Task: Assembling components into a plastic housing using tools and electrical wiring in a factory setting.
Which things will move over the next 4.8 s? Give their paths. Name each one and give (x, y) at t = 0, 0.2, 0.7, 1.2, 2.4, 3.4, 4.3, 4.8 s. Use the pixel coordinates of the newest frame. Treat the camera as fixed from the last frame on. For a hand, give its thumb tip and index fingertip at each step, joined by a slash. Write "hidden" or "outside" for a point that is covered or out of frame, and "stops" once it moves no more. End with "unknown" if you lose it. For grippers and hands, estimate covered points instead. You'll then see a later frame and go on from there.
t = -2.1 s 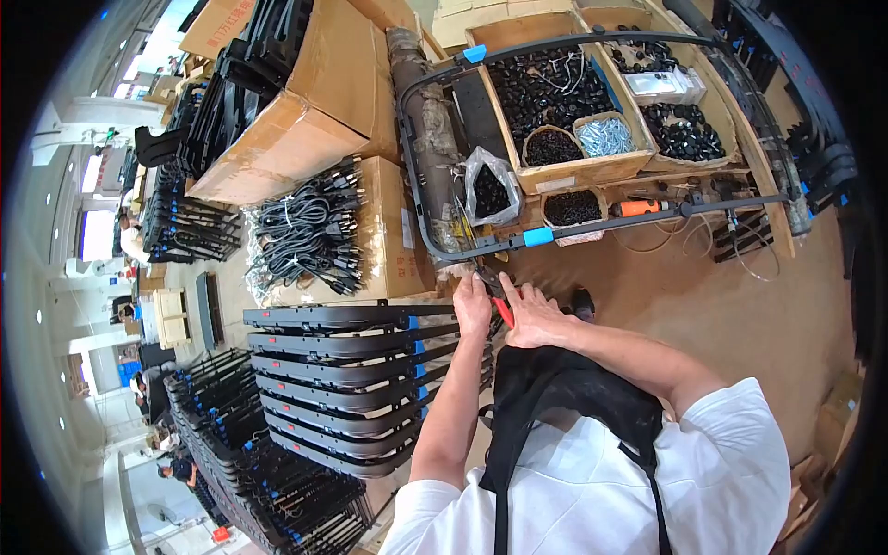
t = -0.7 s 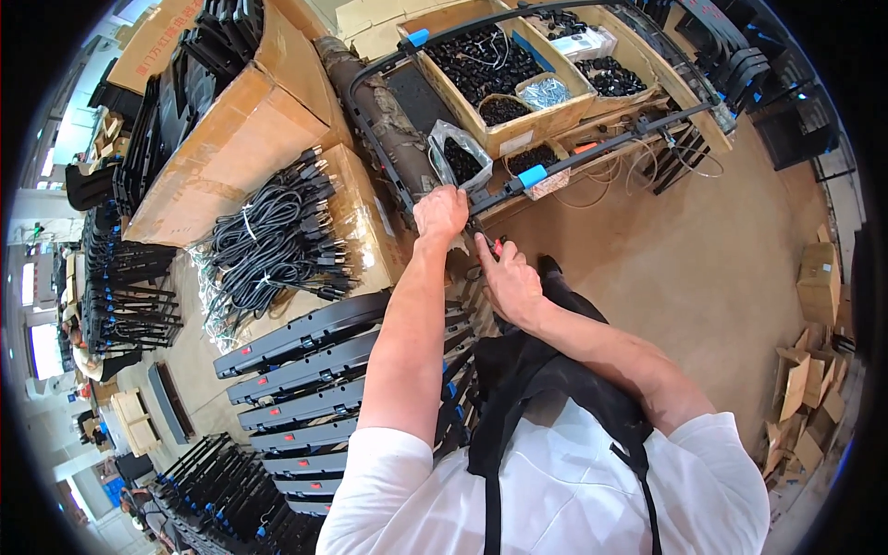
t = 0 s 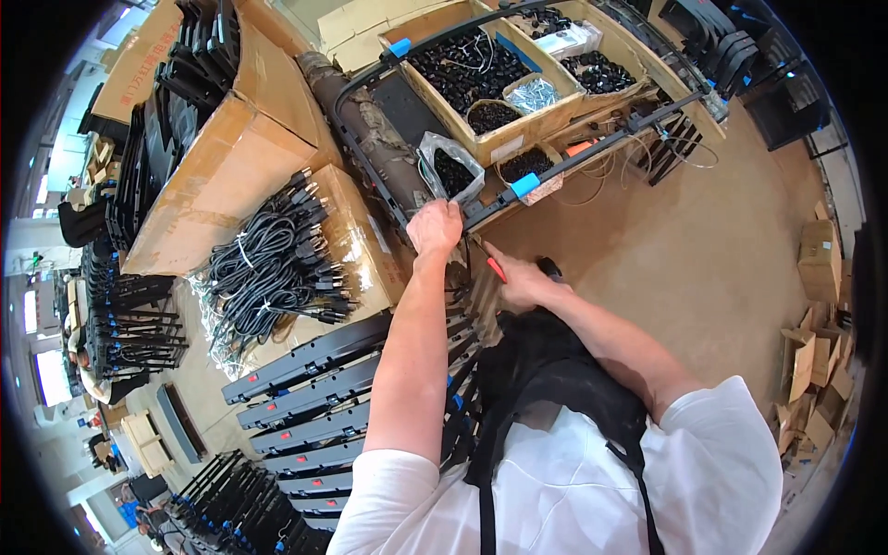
red-handled pliers: (493, 264) (493, 272) (500, 234) (505, 205) stops
black vented plastic housing cover: hidden hidden hidden hidden (97, 115) (395, 148) (383, 148) (383, 148)
left hand: (454, 201)/(445, 213) (448, 203)/(439, 216) (470, 199)/(462, 211) (401, 190)/(397, 192) (115, 190)/(104, 194) (422, 221)/(418, 211) (523, 157)/(524, 155) (522, 192)/(525, 191)
right hand: (511, 282)/(489, 243) (501, 298)/(495, 285) (506, 220)/(508, 214) (527, 244)/(530, 244) (525, 166)/(507, 161) (409, 164)/(403, 163) (577, 101)/(573, 107) (617, 192)/(613, 199)

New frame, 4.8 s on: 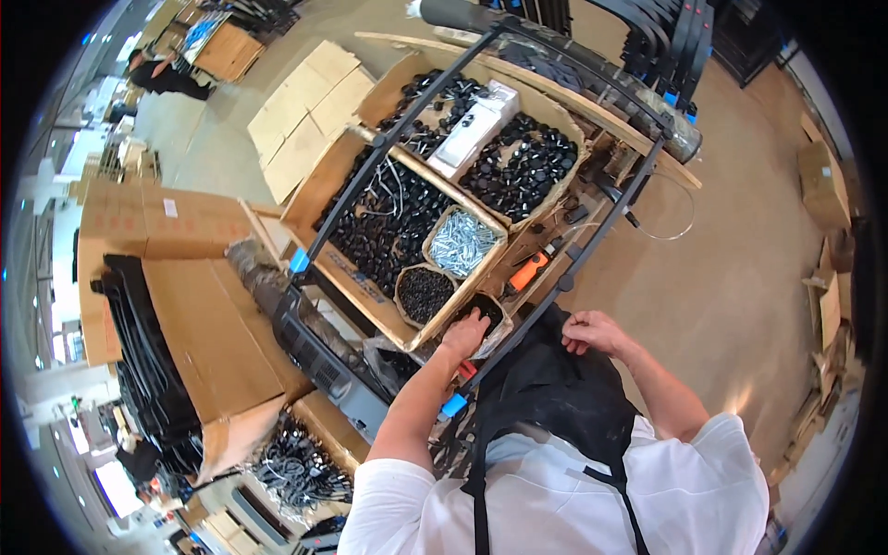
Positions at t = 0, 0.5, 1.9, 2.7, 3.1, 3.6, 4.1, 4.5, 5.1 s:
orange pneumatic screwdriver: (529, 271) (527, 272) (595, 342) (441, 301) (412, 363) (376, 380) (325, 387) (300, 379) (299, 378)
handful of small black screws: hidden (473, 326) (475, 324) (431, 344) (419, 377) (395, 390) (380, 405) hidden hidden
left hand: (478, 331)/(483, 325) (477, 316)/(482, 322) (473, 308)/(483, 313) (412, 335)/(420, 327) (391, 372)/(401, 367) (371, 384)/(376, 378) (356, 403)/(361, 390) (358, 427)/(359, 419) (371, 415)/(365, 414)
right hand: (566, 332)/(565, 337) (510, 289)/(520, 289) (570, 354)/(568, 308) (432, 335)/(404, 295) (416, 387)/(384, 359) (381, 405)/(349, 380) (330, 417)/(304, 390) (305, 411)/(282, 386) (306, 406)/(284, 384)

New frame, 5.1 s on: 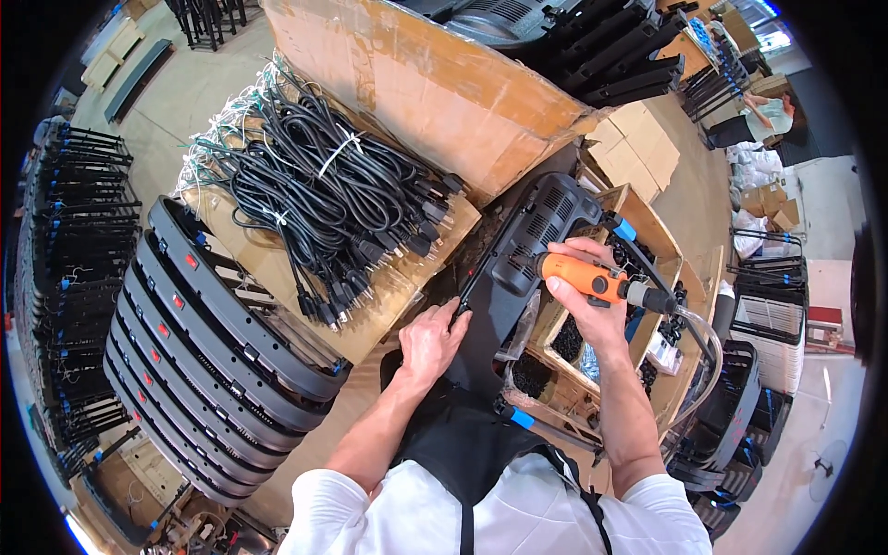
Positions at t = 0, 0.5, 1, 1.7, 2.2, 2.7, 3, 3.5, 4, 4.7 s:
orange pneumatic screwdriver: (588, 279) (555, 262) (543, 254) (596, 350) (603, 405) (574, 438) (567, 443) (560, 451) (554, 439) (530, 429)
handful of small black screws: hidden hidden hidden (482, 357) (509, 385) (484, 409) (490, 401) (489, 415) (450, 417) (458, 422)
left hand: (467, 316)/(455, 300) (468, 314)/(456, 300) (470, 313)/(459, 300) (482, 334)/(496, 330) (516, 366)/(527, 366) (487, 383)/(496, 392) (492, 375)/(502, 383) (493, 389)/(505, 397) (453, 395)/(464, 397) (468, 399)/(473, 407)
right hand: (551, 282)/(571, 245) (522, 271)/(534, 234) (511, 267)/(516, 241) (577, 352)/(592, 323) (585, 408)/(608, 378) (549, 446)/(568, 415) (543, 447)/(563, 422) (531, 449)/(556, 423) (526, 440)/(545, 410) (504, 432)/(509, 410)

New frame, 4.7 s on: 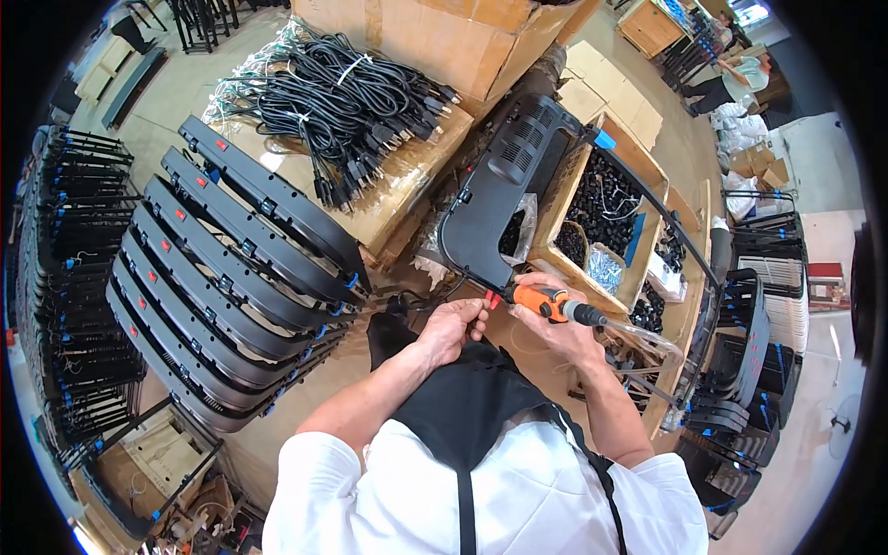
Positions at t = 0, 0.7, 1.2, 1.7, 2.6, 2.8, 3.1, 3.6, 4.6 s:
orange pneumatic screwdriver: (547, 302) (556, 309) (541, 301) (520, 278) (513, 271) (528, 276) (539, 274) (521, 212) (508, 210)
handful of small black screws: (472, 325) (476, 307) (473, 304) (476, 309) (459, 310) (459, 301) (464, 285) (478, 283) (449, 283)
left hand: (480, 298)/(486, 307) (474, 275)/(487, 282) (472, 274)/(485, 279) (479, 286)/(489, 290) (461, 275)/(471, 288) (454, 269)/(467, 278) (458, 255)/(473, 259) (474, 257)/(488, 259) (443, 250)/(456, 257)
right hand: (520, 310)/(523, 282) (521, 317)/(536, 278) (507, 311)/(519, 270) (490, 285)/(495, 255) (486, 283)/(487, 254) (495, 289)/(502, 248) (504, 285)/(514, 244) (488, 221)/(498, 185) (475, 222)/(483, 185)

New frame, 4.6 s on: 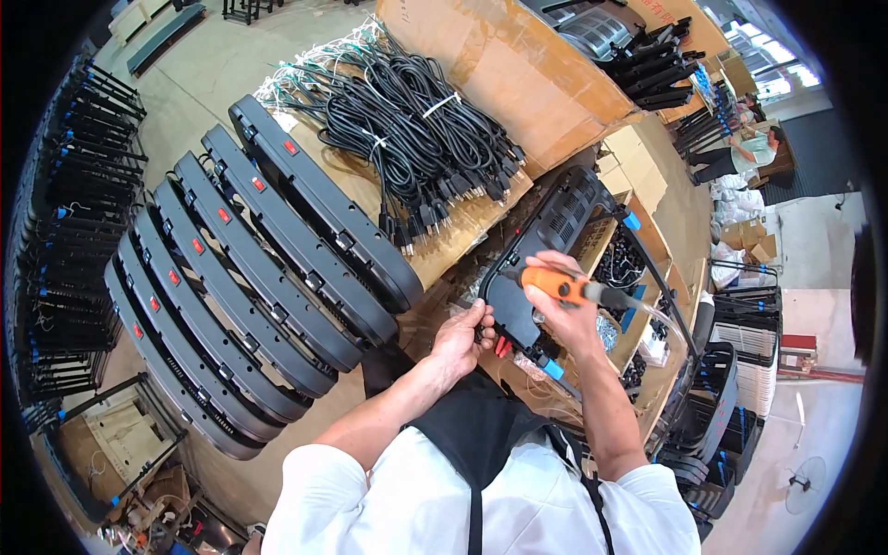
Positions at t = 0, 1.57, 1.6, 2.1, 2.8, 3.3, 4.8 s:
orange pneumatic screwdriver: (561, 286) (669, 197) (668, 196) (661, 193) (678, 202) (666, 182) (659, 185)
handful of small black screws: (479, 333) (587, 291) (586, 290) (577, 278) (596, 220) (601, 222) (575, 213)
left hand: (479, 301)/(489, 310) (595, 272)/(602, 279) (594, 272)/(600, 278) (588, 258)/(589, 265) (591, 197)/(599, 201) (598, 203)/(607, 209) (565, 189)/(577, 192)
right hand: (529, 291)/(542, 258) (647, 199)/(652, 186) (646, 199)/(651, 186) (637, 199)/(640, 189) (653, 205)/(656, 188) (643, 183)/(647, 168) (635, 193)/(634, 172)

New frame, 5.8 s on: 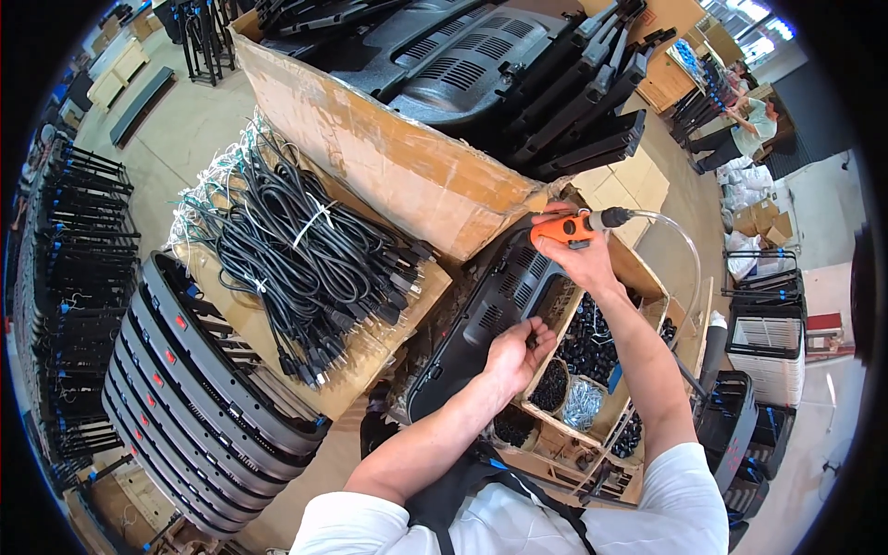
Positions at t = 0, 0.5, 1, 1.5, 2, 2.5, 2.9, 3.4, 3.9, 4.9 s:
black tubular metal frame with blue clips: (583, 382) (583, 382) (583, 382) (583, 382) (587, 406) (593, 409) (581, 395) (589, 403) (569, 382) (585, 377)
black vented plastic housing cover: (488, 316) (488, 316) (488, 316) (488, 316) (491, 333) (501, 348) (480, 335) (487, 343) (470, 325) (478, 308)
orange pneumatic screwdriver: (566, 229) (556, 227) (633, 301) (665, 492) (569, 543) (551, 460) (551, 446) stops
handful of small black screws: (531, 341) (519, 380) (478, 414) hidden hidden hidden hidden hidden hidden hidden
left hand: (526, 319)/(540, 320) (518, 363)/(530, 357) (477, 399)/(486, 391) (523, 407)/(522, 404) (523, 458)/(496, 444) (527, 460)/(503, 450) (513, 446)/(491, 440) (514, 436)/(500, 437) (513, 436)/(498, 437) (483, 432)/(495, 432)
right hand: (540, 244)/(545, 211) (529, 243)/(533, 222) (604, 302)/(612, 268) (652, 482)/(669, 461) (570, 532)/(571, 527) (560, 460)/(553, 454) (517, 472)/(509, 473) (620, 379)/(615, 369) (617, 278)/(612, 300) (665, 285)/(664, 297)

